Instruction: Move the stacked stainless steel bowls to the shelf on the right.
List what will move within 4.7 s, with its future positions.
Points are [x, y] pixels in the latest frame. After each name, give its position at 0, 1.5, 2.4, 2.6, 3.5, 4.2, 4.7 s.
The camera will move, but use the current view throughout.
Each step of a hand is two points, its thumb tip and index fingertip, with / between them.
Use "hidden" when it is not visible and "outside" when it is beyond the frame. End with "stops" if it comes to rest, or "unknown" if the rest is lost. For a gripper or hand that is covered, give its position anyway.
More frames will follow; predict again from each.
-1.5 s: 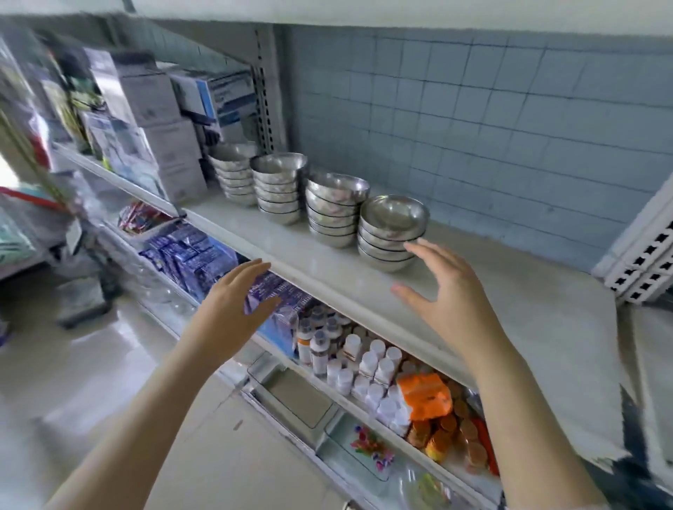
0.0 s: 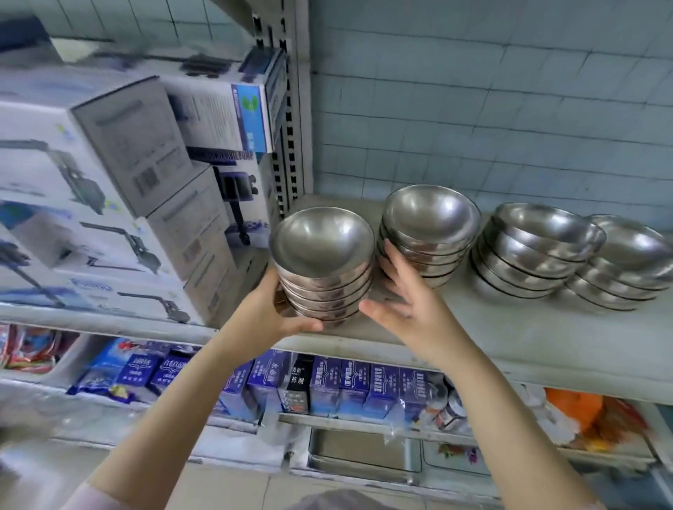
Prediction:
stack of small steel bowls: [324, 265] [629, 345] outside outside outside outside outside
left hand: [325, 329]/[300, 269] [561, 413]/[499, 296] outside outside outside outside outside
right hand: [360, 306]/[381, 238] outside outside outside outside outside outside

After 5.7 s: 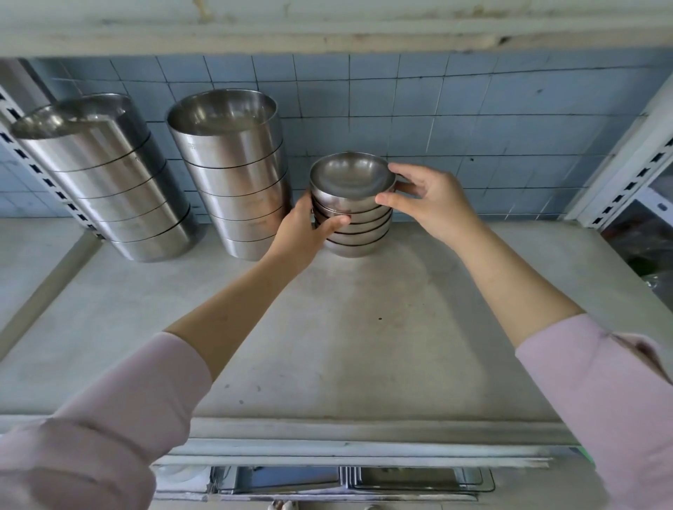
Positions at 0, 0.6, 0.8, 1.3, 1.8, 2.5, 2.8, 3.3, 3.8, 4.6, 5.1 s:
left hand: [346, 216]/[324, 199] [336, 237]/[305, 201] [243, 295]/[237, 256] outside outside outside outside outside outside outside outside
right hand: [376, 199]/[388, 167] [382, 207]/[401, 165] [322, 272]/[332, 222] outside outside outside outside outside outside outside outside

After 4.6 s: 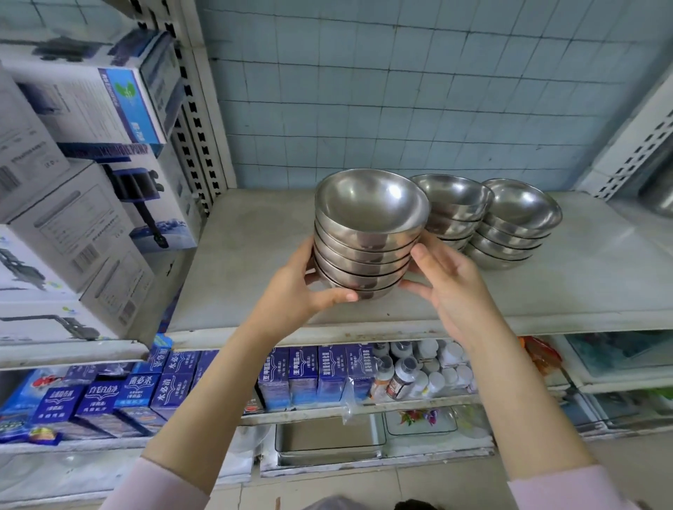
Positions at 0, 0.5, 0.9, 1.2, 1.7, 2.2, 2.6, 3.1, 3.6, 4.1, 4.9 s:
stack of small steel bowls: [367, 232] [660, 243] outside outside outside outside outside outside outside outside outside
left hand: [360, 297]/[334, 240] [631, 316]/[564, 238] outside outside outside outside outside outside outside outside outside
right hand: [411, 246]/[404, 227] outside outside outside outside outside outside outside outside outside outside

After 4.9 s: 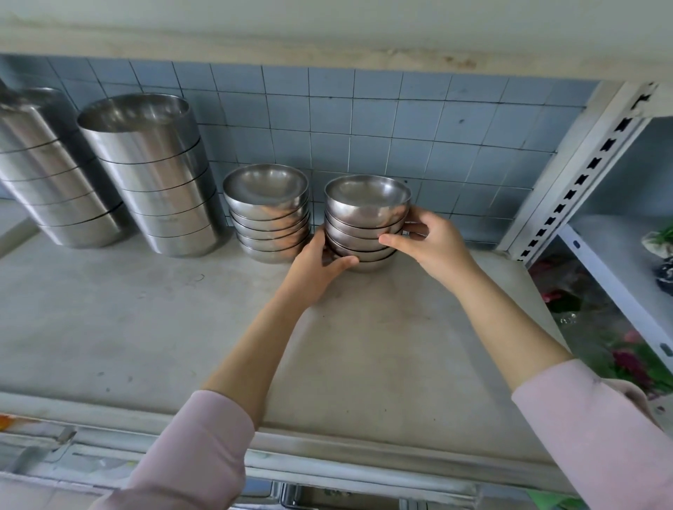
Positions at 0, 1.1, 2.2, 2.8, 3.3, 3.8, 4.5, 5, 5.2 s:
left hand: [353, 260]/[337, 243] [355, 245]/[339, 218] [75, 324]/[69, 260] outside outside outside outside outside outside
right hand: [380, 238]/[389, 215] [375, 233]/[405, 185] [224, 312]/[240, 255] outside outside outside outside outside outside

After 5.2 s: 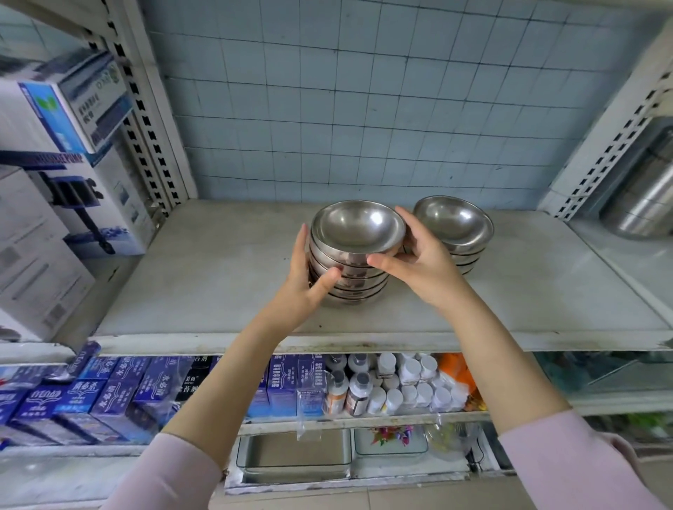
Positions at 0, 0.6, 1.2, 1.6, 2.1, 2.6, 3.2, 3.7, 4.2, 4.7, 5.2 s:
stack of small steel bowls: [353, 250] [353, 250] [361, 253] [492, 259] outside outside outside outside outside outside outside
left hand: [340, 274]/[312, 231] [338, 272]/[318, 232] [348, 305]/[327, 254] [462, 320]/[421, 248] outside outside outside outside outside outside outside
right hand: [365, 257]/[387, 207] [369, 258]/[389, 214] [392, 266]/[396, 228] [552, 271]/[544, 223] outside outside outside outside outside outside outside

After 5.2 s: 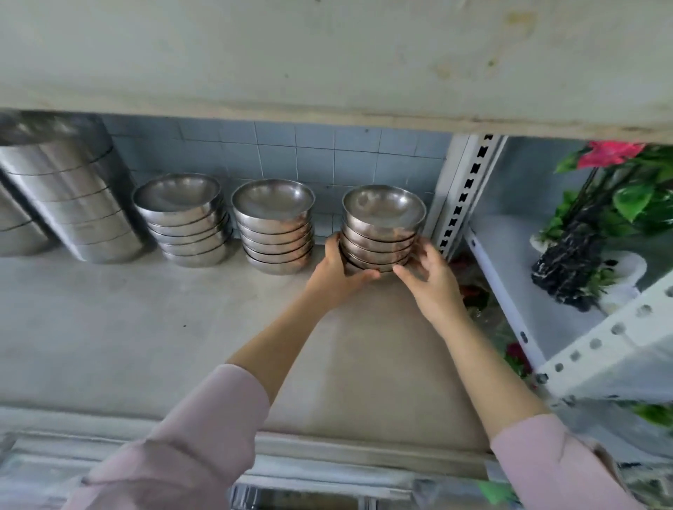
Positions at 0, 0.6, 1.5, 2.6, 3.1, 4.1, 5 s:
shorter stack of small steel bowls: outside outside outside outside outside outside [245, 315]
left hand: [378, 274]/[338, 237] [189, 361]/[177, 312] outside outside outside outside [173, 373]/[195, 292]
right hand: [392, 267]/[414, 235] [288, 339]/[302, 285] outside outside outside outside [181, 355]/[229, 312]

